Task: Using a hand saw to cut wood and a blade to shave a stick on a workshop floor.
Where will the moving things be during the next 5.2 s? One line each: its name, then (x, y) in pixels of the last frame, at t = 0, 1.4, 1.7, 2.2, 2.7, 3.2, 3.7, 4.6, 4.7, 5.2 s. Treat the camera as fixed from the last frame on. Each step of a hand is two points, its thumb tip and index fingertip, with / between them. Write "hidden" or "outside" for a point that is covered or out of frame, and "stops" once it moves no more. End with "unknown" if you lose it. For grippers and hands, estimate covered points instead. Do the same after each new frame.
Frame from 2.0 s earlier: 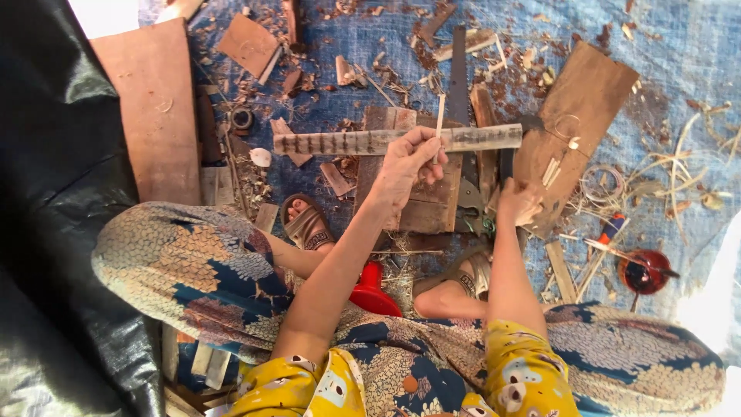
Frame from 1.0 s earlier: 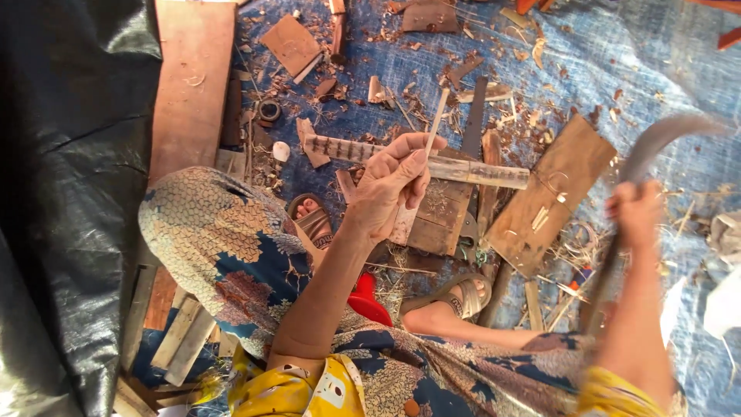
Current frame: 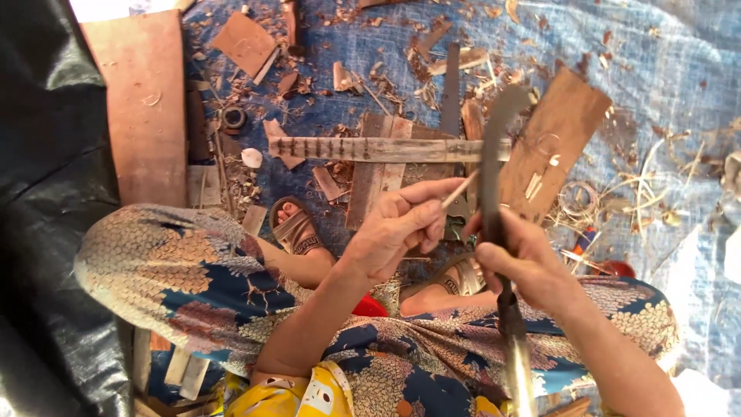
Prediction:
thin bamboo stick: (455, 195) (470, 206) (477, 200) (468, 209) (476, 199) (484, 222) (469, 204) (472, 194) (480, 191) (479, 196)
curved billhook knife: (500, 266) (517, 263) (501, 276) (514, 265) (501, 276) (529, 249) (504, 248) (483, 254) (472, 262) (471, 270)
left hand: (439, 207)/(459, 181) (445, 221)/(464, 206) (453, 218)/(466, 206) (449, 222)/(467, 203) (450, 221)/(467, 206) (453, 229)/(476, 217) (478, 219)/(483, 209) (448, 206)/(466, 203) (452, 208)/(470, 204) (450, 208)/(464, 209)
right hand: (475, 249)/(466, 236) (493, 245)/(486, 225) (464, 265)/(459, 259) (477, 245)/(474, 239) (466, 259)/(455, 243) (519, 209)/(513, 182) (482, 222)/(489, 205) (482, 216)/(467, 165) (468, 229)/(459, 176) (464, 238)/(452, 200)

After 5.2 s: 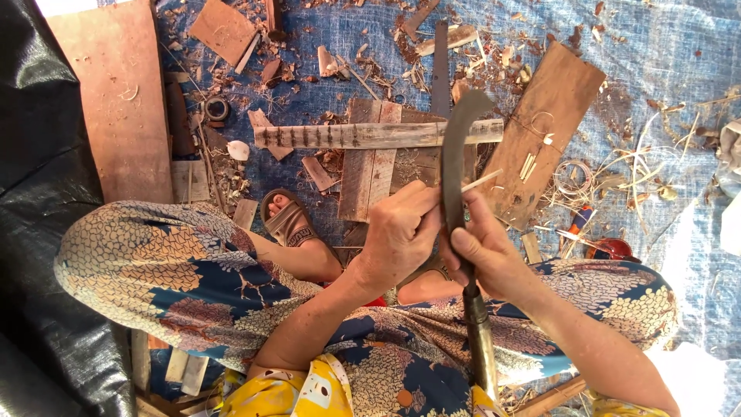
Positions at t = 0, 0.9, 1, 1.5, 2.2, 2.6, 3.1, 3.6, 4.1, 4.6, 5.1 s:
thin bamboo stick: (469, 186) (468, 187) (467, 187) (451, 190) (464, 192) (462, 192) (461, 193) (462, 188) (451, 180) (404, 142) (389, 135)
curved billhook knife: (464, 262) (465, 260) (467, 262) (491, 242) (487, 256) (487, 256) (485, 255) (459, 268) (505, 240) (717, 277) (503, 273)
left hand: (441, 201)/(455, 200) (436, 199)/(449, 199) (434, 199)/(451, 201) (431, 198)/(444, 195) (435, 204)/(434, 227) (425, 191)/(440, 223) (433, 201)/(442, 230) (435, 207)/(436, 222) (422, 194)/(422, 219) (397, 172)/(407, 162) (391, 162)/(398, 158)
right hand: (456, 230)/(443, 191) (453, 225)/(432, 189) (457, 229)/(438, 197) (486, 199)/(471, 147) (497, 218)/(472, 161) (498, 219)/(474, 162) (494, 223)/(469, 164) (452, 244)/(439, 182) (518, 196)/(494, 151) (704, 233)/(706, 234) (494, 240)/(494, 251)

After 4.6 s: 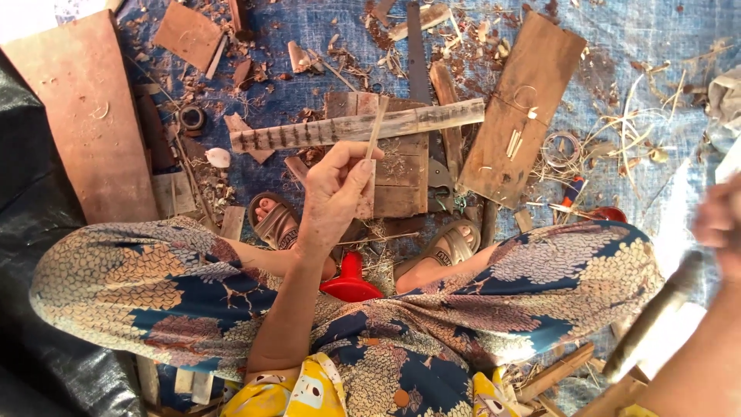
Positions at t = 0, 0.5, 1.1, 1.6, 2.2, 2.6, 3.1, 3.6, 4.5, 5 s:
thin bamboo stick: (374, 134) (359, 128) (390, 136) (389, 135) (420, 151) (469, 107) (421, 120) stops
curved billhook knife: (709, 241) (499, 252) (494, 249) (496, 242) stops
left hand: (371, 166)/(379, 154) (365, 155)/(371, 150) (390, 164)/(395, 162) (395, 162)/(397, 152) (423, 169)/(419, 144) (387, 127)/(390, 113) (405, 128)/(408, 117) (404, 127)/(417, 108) (401, 131)/(420, 116) (401, 129)/(422, 114)
right hand: (697, 194)/(699, 195) (489, 220)/(490, 231) (503, 219)/(515, 210) (677, 159)/(678, 140) (416, 159)/(419, 161) (468, 121)/(465, 115) (420, 134)/(422, 128) (420, 134)/(421, 127) (422, 137)/(425, 137) (421, 135)/(423, 138)

